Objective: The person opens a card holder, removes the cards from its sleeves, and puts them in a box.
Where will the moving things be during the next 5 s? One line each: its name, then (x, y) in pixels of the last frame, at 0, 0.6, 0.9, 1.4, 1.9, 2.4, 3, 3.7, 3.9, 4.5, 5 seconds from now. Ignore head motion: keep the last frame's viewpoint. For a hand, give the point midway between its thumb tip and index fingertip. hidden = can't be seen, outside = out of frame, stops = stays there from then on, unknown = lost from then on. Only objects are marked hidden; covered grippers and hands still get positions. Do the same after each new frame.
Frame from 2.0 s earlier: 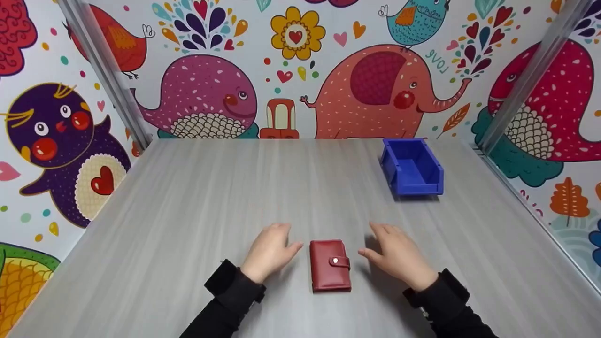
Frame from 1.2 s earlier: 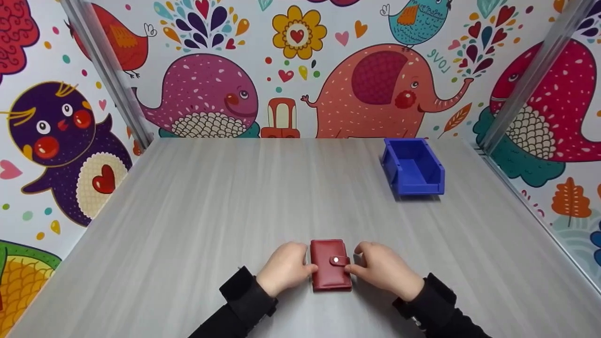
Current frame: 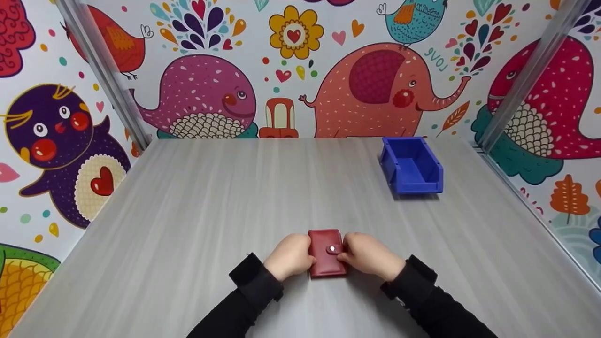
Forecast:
red leather card holder: (327, 253) (324, 236) (322, 229) stops
left hand: (311, 262) (309, 244) (309, 237) stops
right hand: (344, 258) (340, 241) (338, 235) (337, 230) (337, 230) (329, 226) (327, 221) (328, 222) (328, 221) (336, 218) (350, 222)

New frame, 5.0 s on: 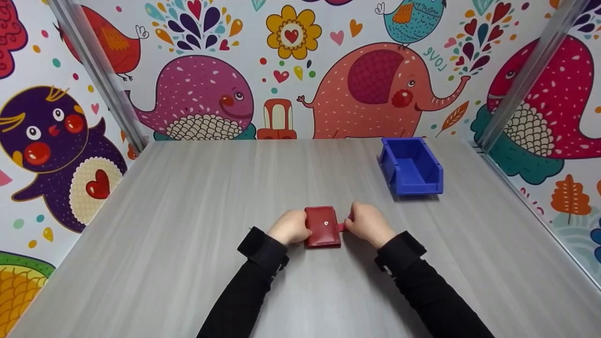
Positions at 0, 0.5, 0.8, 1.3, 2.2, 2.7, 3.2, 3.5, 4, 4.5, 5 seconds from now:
left hand: (307, 235) (307, 235) (307, 235) (306, 235) (314, 225) (335, 234) (336, 237) (336, 237) (333, 233) (327, 229) (319, 228)

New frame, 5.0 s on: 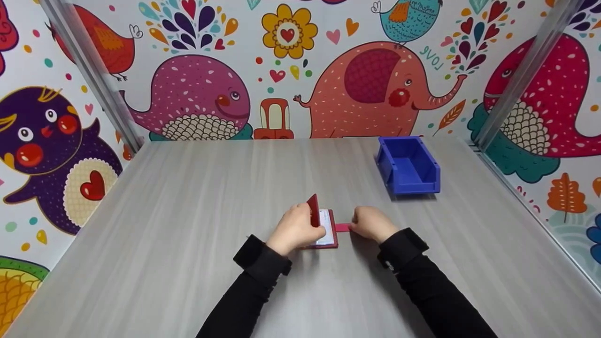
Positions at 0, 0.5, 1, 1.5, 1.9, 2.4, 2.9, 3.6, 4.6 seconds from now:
red leather card holder: (320, 227) (318, 228) (313, 228) (309, 228) (305, 228) stops
left hand: (316, 229) (306, 228) (290, 228) (280, 229) (276, 231) stops
right hand: (354, 230) (354, 230) (353, 230) (353, 231) (354, 231) (353, 230) (354, 230) (354, 230) (330, 224)

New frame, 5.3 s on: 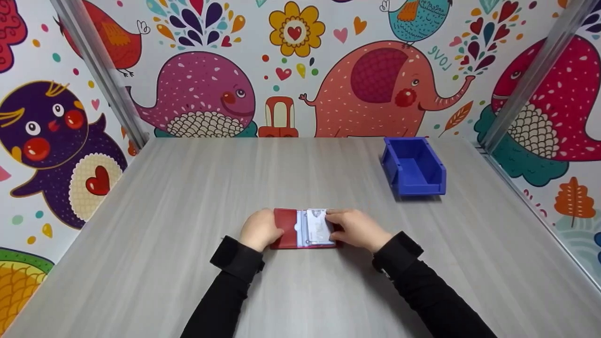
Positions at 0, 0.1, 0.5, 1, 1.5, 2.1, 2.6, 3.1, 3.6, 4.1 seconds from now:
left hand: (277, 231) (277, 231) (277, 232) (277, 223) (291, 222) (304, 231) stops

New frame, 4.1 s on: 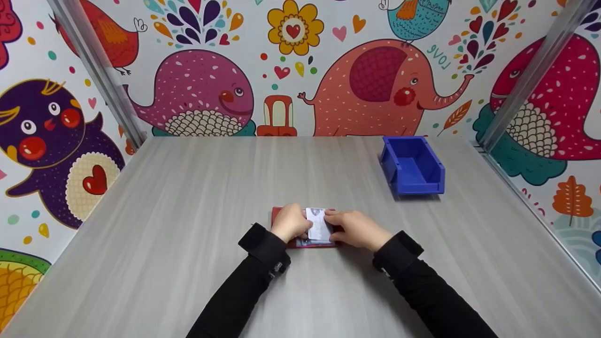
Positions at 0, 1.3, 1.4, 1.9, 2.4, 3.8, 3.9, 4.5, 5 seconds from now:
white printed card: (317, 223) (315, 223) (315, 224) (313, 223) (306, 222) (297, 220) (297, 219) (299, 209) (302, 202)
left hand: (307, 230) (303, 230) (303, 229) (301, 228) (294, 228) (287, 225) (287, 224) (289, 213) (290, 205)

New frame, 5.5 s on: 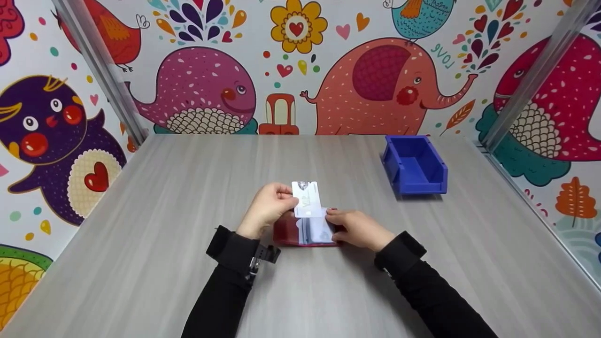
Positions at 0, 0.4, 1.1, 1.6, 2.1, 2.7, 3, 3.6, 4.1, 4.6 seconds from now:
white printed card: (306, 199) (308, 199) (312, 201) (315, 203) (320, 206) (322, 205) (322, 205) (324, 205) (328, 203) (343, 199)
left hand: (294, 203) (296, 202) (300, 204) (304, 206) (308, 208) (311, 208) (312, 208) (313, 208) (308, 205) (288, 200)
right hand: (330, 231) (330, 227) (337, 205) (331, 200) (329, 202) (330, 201) (330, 201) (332, 201) (338, 199) (351, 195)

